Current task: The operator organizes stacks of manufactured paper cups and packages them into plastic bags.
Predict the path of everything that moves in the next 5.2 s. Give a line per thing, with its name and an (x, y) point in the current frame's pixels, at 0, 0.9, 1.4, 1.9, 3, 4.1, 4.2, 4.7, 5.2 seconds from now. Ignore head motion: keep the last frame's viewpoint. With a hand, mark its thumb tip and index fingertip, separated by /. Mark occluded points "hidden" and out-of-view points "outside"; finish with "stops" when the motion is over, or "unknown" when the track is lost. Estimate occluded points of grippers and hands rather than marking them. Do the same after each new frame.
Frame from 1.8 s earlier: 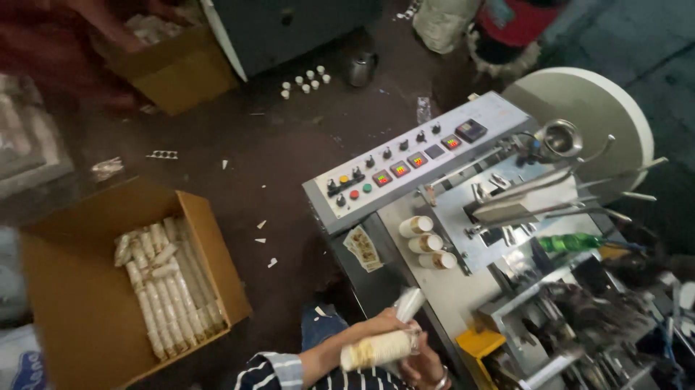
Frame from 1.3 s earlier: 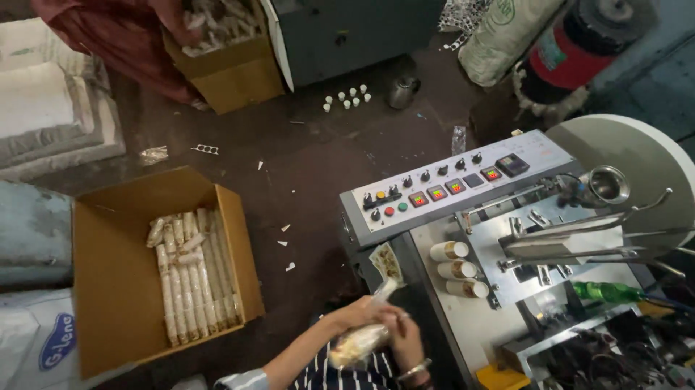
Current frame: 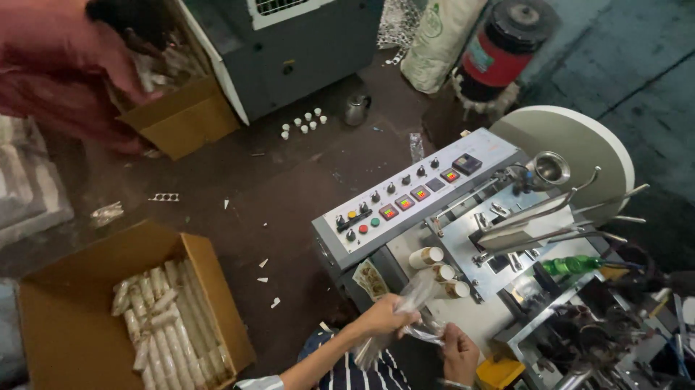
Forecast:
bundle of clear plastic bags: (396, 314) (402, 304) (403, 323) (409, 295) (363, 339) (393, 341) (404, 323) (402, 298) (415, 300)
short stack of paper cups: (454, 288) (454, 288) (454, 288) (454, 288) (372, 384) hidden hidden hidden hidden
left hand: (417, 315)/(413, 322) (415, 317)/(415, 321) (411, 335)/(409, 337) (429, 306)/(431, 305) (383, 348)/(379, 339) (415, 358)/(399, 316) (424, 351)/(409, 310) (417, 307)/(417, 311) (430, 308)/(427, 304)
right hand: (448, 329)/(441, 330) (439, 340)/(424, 337) (406, 341)/(397, 339) (453, 308)/(452, 307) (411, 321)/(399, 324) (419, 323)/(413, 322) (433, 318)/(429, 314) (437, 310)/(431, 319) (441, 300)/(432, 292)

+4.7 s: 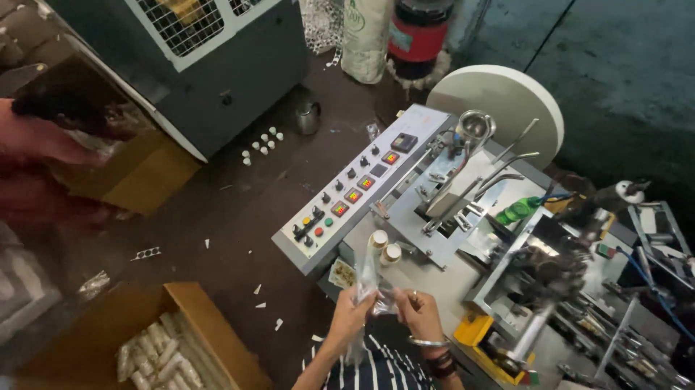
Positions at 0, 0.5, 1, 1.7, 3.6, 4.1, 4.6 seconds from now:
bundle of clear plastic bags: (364, 292) (377, 291) (366, 288) (376, 320) hidden (354, 346) (324, 348)
left hand: (379, 298)/(382, 301) (391, 295)/(390, 293) (384, 285)/(386, 282) (374, 328)/(381, 321) unknown
right hand: (399, 296)/(397, 306) (403, 285)/(395, 279) (400, 294)/(396, 280) (380, 335)/(373, 326) (404, 367)/(408, 362) outside outside

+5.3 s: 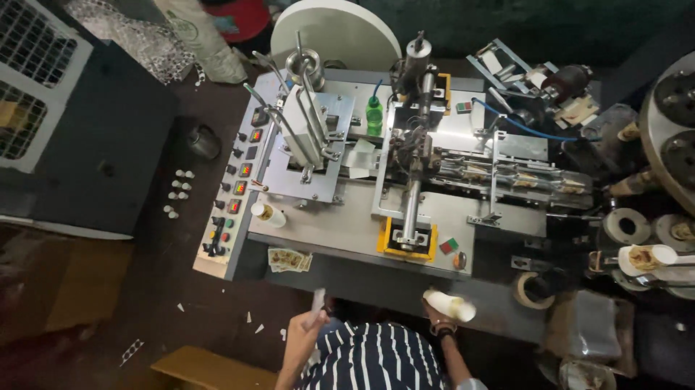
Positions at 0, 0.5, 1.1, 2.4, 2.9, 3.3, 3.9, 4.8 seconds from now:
bundle of clear plastic bags: (316, 307) (285, 258) (271, 243) (235, 300) (227, 288) (227, 281) (232, 271) (244, 279)
long stack of paper cups: (450, 305) (348, 298) (234, 269) (193, 262) (184, 287) (182, 277) (192, 268) (205, 270)
short stack of paper cups: hidden hidden hidden hidden (301, 213) (285, 208) (270, 205) (262, 210)
left hand: (322, 314)/(325, 325) (290, 275)/(304, 250) (277, 253)/(280, 225) (242, 314)/(249, 272) (235, 303)/(237, 272) (235, 295)/(240, 267) (240, 287)/(248, 261) (250, 295)/(262, 272)
right hand: (419, 300)/(428, 290) (334, 321)/(327, 299) (293, 312)/(287, 302) (263, 253)/(271, 241) (296, 221)/(313, 207) (282, 216)/(298, 195) (272, 210)/(280, 192) (273, 248)/(275, 246)

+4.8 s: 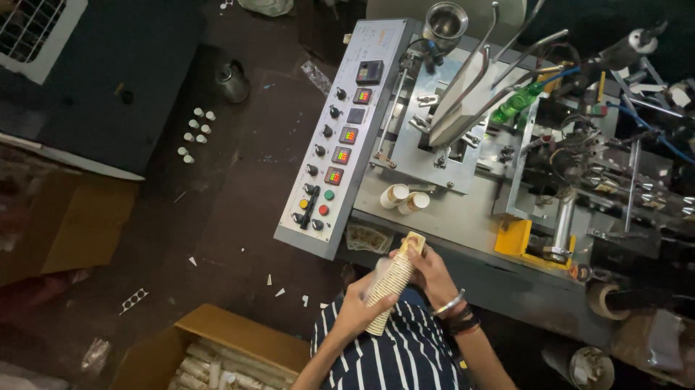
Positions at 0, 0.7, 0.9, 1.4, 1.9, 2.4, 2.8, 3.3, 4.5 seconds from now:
bundle of clear plastic bags: (377, 278) (381, 298) (381, 302) (365, 286) (366, 278) (360, 265) (372, 268) (350, 274) (373, 269)
long stack of paper cups: (393, 282) (405, 275) (411, 272) (384, 295) (389, 285) (402, 273) (417, 265) (367, 269) (386, 268)
short stack of paper cups: hidden hidden hidden hidden hidden hidden hidden (458, 231) (434, 213)
left hand: (395, 300)/(392, 270) (393, 315)/(387, 271) (392, 314)/(390, 271) (378, 318)/(386, 276) (373, 305)/(394, 272) (365, 262)/(390, 263) (384, 273)/(391, 263) (360, 268)/(365, 263) (379, 265)/(384, 261)
right hand: (414, 248)/(403, 243) (414, 274)/(409, 247) (415, 273)/(413, 244) (434, 262)/(436, 236) (423, 263)/(428, 241) (400, 283)/(409, 250) (403, 282)/(413, 253) (431, 242)/(452, 231) (434, 244)/(444, 227)

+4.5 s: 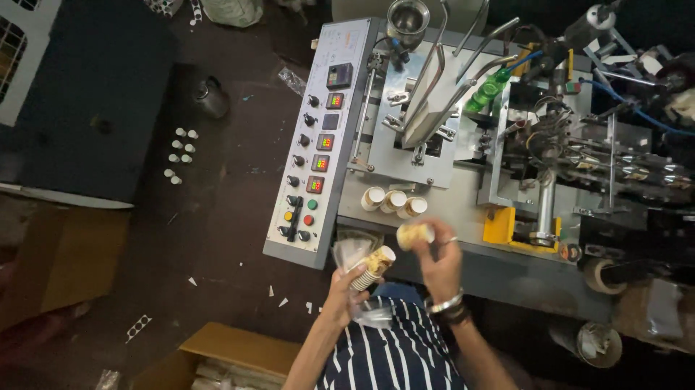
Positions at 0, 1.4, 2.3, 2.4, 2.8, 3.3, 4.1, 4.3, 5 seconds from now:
bundle of clear plastic bags: (358, 271) (373, 282) (462, 284) (451, 286) (423, 285) (439, 273) (413, 264) (443, 265) (437, 298)
long stack of paper cups: (371, 269) (399, 278) (661, 217) (657, 217) outside outside outside hidden hidden
small stack of a few paper cups: (415, 235) (470, 222) (476, 222) stops
long stack of paper cups: hidden hidden outside outside outside outside outside outside (508, 280)
left hand: (363, 267)/(369, 261) (385, 272)/(387, 268) (471, 269)/(469, 264) (460, 273)/(458, 268) (431, 273)/(430, 269) (447, 267)/(447, 262) (428, 267)/(431, 267) (460, 265)/(461, 260) (465, 317)/(453, 284)
right hand: (414, 240)/(422, 221) (456, 224)/(475, 214) (627, 219)/(641, 211) (627, 217)/(642, 209) outside outside outside outside (556, 258)/(540, 234)

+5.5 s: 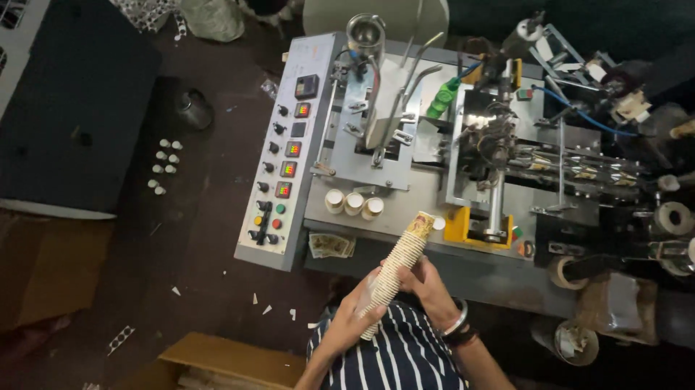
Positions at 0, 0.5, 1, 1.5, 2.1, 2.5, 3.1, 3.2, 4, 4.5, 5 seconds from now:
bundle of clear plastic bags: (367, 298) (314, 284) (302, 278) (324, 272) (325, 264) (341, 272) (336, 271) (336, 272) (345, 258) (344, 258) (349, 263)
small stack of a few paper cups: (437, 223) (437, 223) (437, 223) (396, 220) (410, 212) (410, 212) (410, 212) (410, 212) (405, 180) hidden hidden
long stack of paper cups: (395, 273) (326, 285) (318, 280) (336, 274) (344, 272) (382, 269) (451, 225) (446, 223) (438, 201) (424, 206) (397, 258)
short stack of paper cups: hidden (399, 222) (393, 211) (387, 208) stops
left hand: (384, 308)/(378, 271) (331, 294)/(327, 266) (320, 287)/(320, 265) (338, 283)/(346, 258) (339, 274)/(347, 263) (350, 261)/(368, 274) (347, 269)/(357, 281) (346, 269)/(356, 280) (356, 258)/(363, 266) (356, 257)/(362, 264) (360, 258)/(372, 256)
right hand: (400, 270)/(394, 257) (387, 228)/(405, 217) (385, 226)/(410, 209) (394, 226)/(411, 207) (384, 244)/(400, 227) (371, 277)/(392, 252) (430, 222)/(449, 220) (428, 222)/(449, 217) (423, 201)/(441, 192) (405, 216)/(418, 208) (382, 266)/(402, 242)

